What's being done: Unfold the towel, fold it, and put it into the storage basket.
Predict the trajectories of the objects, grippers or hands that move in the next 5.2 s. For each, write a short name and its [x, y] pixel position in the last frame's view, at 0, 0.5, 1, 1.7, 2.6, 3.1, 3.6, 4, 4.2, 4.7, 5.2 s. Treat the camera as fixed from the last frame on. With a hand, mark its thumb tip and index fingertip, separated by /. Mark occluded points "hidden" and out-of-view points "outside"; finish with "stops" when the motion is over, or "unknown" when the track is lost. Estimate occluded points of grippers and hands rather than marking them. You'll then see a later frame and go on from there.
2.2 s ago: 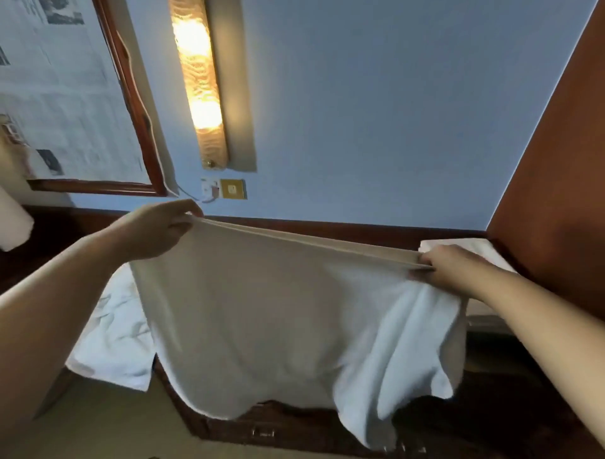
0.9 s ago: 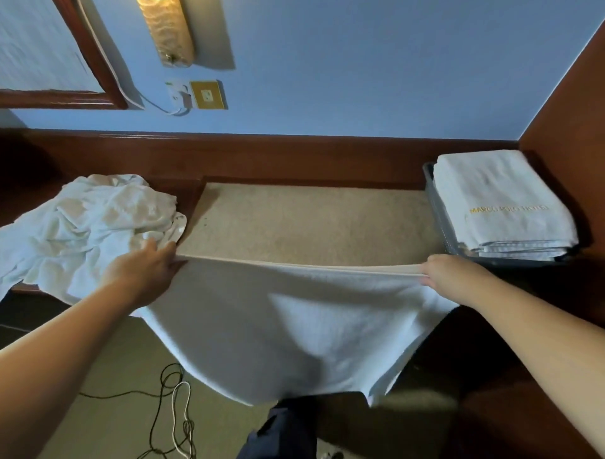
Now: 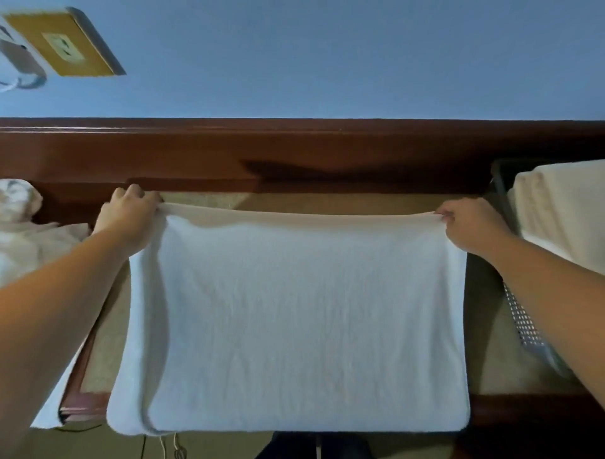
white towel with gold hotel lettering: [295, 322] [291, 283] [293, 277] [250, 284] [284, 301] [297, 302] [267, 291] [284, 309] [263, 307] [263, 310] [281, 333]
left hand: [148, 215]/[148, 206] [164, 191]/[157, 193] [177, 181]/[163, 185] [159, 234]/[150, 242] [355, 313]/[324, 278] [358, 310]/[325, 275] [341, 314]/[320, 279] [159, 251]/[143, 243] [159, 238]/[135, 236] [168, 227]/[165, 226] [219, 182]/[214, 178]
right hand: [445, 218]/[435, 213] [428, 190]/[428, 192] [414, 180]/[434, 194] [251, 227]/[264, 203] [403, 217]/[421, 210] [441, 223]/[440, 232] [413, 287]/[434, 277] [163, 349]/[175, 346] [101, 363]/[126, 361] [130, 376]/[141, 356] [236, 431]/[237, 433]

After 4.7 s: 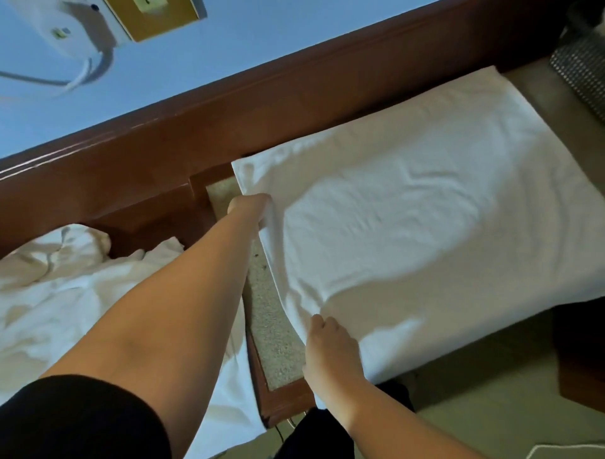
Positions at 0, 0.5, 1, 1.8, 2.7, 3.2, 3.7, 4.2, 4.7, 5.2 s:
white towel with gold hotel lettering: [416, 232] [465, 234] [465, 225] [481, 214] [467, 218] [473, 217] [471, 216] [475, 216] [484, 214] [498, 219]
left hand: [268, 200]/[256, 207] [316, 124]/[305, 125] [375, 171]/[407, 169] [411, 103]/[411, 96] [434, 158]/[445, 157] [427, 138]/[436, 143] [429, 108]/[431, 114] [434, 132]/[446, 119] [463, 224]/[471, 197] [473, 187]/[476, 184]
right hand: [316, 350]/[315, 329] [461, 344]/[463, 346] [472, 342]/[485, 334] [563, 328]/[559, 339] [538, 311]/[544, 298] [537, 298]/[550, 295] [557, 298]/[559, 301] [559, 304]/[563, 305] [539, 284]/[543, 279] [544, 276]/[553, 280]

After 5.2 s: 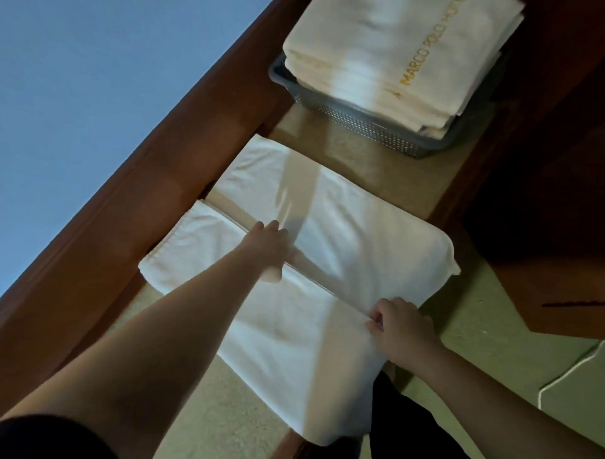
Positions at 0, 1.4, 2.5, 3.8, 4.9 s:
white towel with gold hotel lettering: [307, 284] [278, 298] [268, 336] [268, 330] [292, 349]
left hand: [275, 266]/[283, 254] [223, 196]/[233, 180] [183, 263]/[185, 275] [276, 368]/[276, 389] outside
right hand: [364, 319]/[373, 318] [415, 329]/[415, 322] outside [381, 369]/[387, 334] [410, 375]/[413, 381]

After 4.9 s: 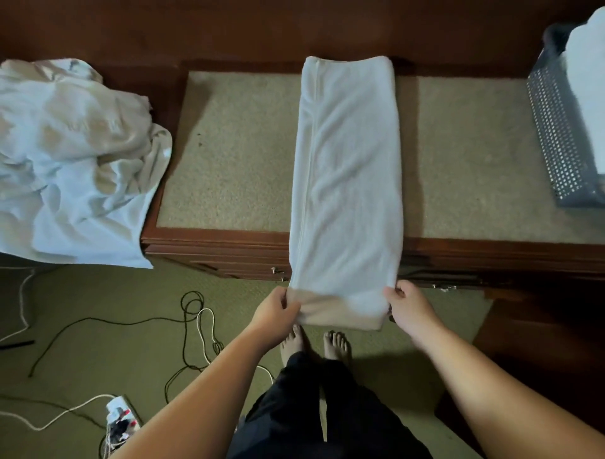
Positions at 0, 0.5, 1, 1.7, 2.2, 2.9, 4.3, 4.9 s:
white towel with gold hotel lettering: [347, 194] [349, 193] [351, 187] [349, 193] [350, 180] [350, 193] [366, 52] [350, 109]
left hand: [294, 301]/[294, 302] [302, 307]/[293, 306] [285, 289]/[282, 293] [285, 308]/[283, 308] [320, 261]/[293, 262] [309, 288]/[298, 285] [288, 36]/[305, 7] [320, 36]/[315, 54]
right hand: [387, 289]/[383, 295] [365, 306]/[371, 295] [366, 298]/[361, 295] [375, 322]/[374, 321] [375, 273]/[381, 271] [390, 271]/[388, 276] [475, 16]/outside [398, 28]/[396, 44]

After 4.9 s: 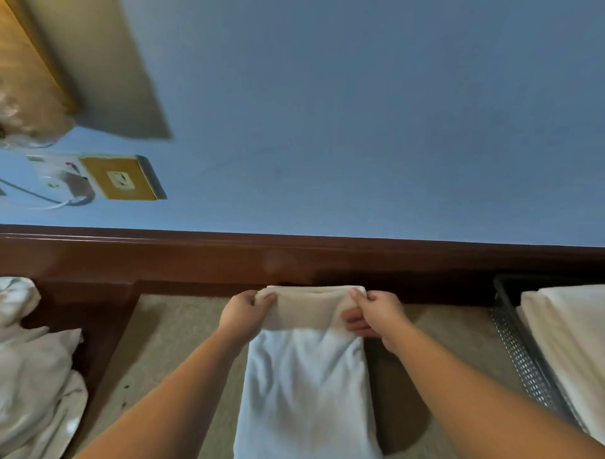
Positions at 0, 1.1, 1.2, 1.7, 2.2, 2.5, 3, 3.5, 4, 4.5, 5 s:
white towel with gold hotel lettering: [307, 379] [313, 363] [312, 360] [310, 361] [310, 366] [310, 368] [312, 366] outside outside [344, 413] [351, 438]
left hand: [274, 292]/[269, 306] [307, 322]/[300, 296] [305, 335]/[300, 308] [300, 380]/[287, 347] [304, 409]/[297, 371] outside/[285, 408] [271, 451]/[284, 389] outside [304, 374]/[304, 353] [296, 400]/[277, 396] [304, 451]/outside
right hand: [354, 289]/[354, 298] [320, 323]/[321, 297] [322, 339]/[324, 309] [321, 386]/[333, 351] [319, 416]/[326, 376] outside/[340, 408] [359, 445]/[342, 397] outside [418, 374]/[400, 355] [387, 396]/[392, 397] [414, 434]/[416, 457]

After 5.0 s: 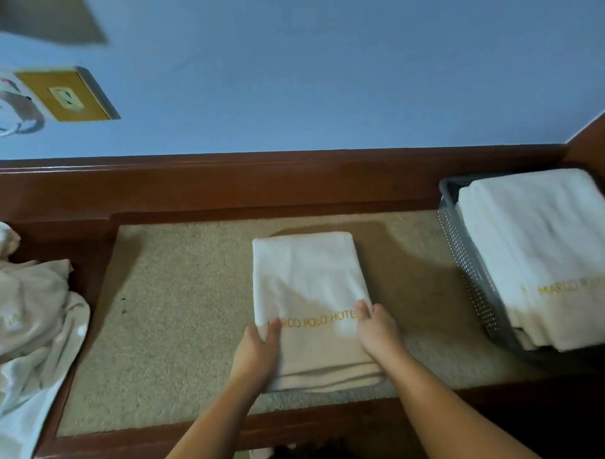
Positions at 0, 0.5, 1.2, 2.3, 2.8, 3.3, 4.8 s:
white towel with gold hotel lettering: [314, 308] [458, 248] [593, 259] [584, 252] [591, 253] [588, 255] hidden
left hand: [276, 317]/[269, 329] [413, 206]/[402, 222] outside/[579, 272] [577, 227]/[515, 226] [599, 211]/[563, 159] outside/[551, 183] outside
right hand: [361, 299]/[364, 316] [527, 194]/[528, 226] outside outside [588, 178]/[587, 153] [592, 200]/[584, 175] outside

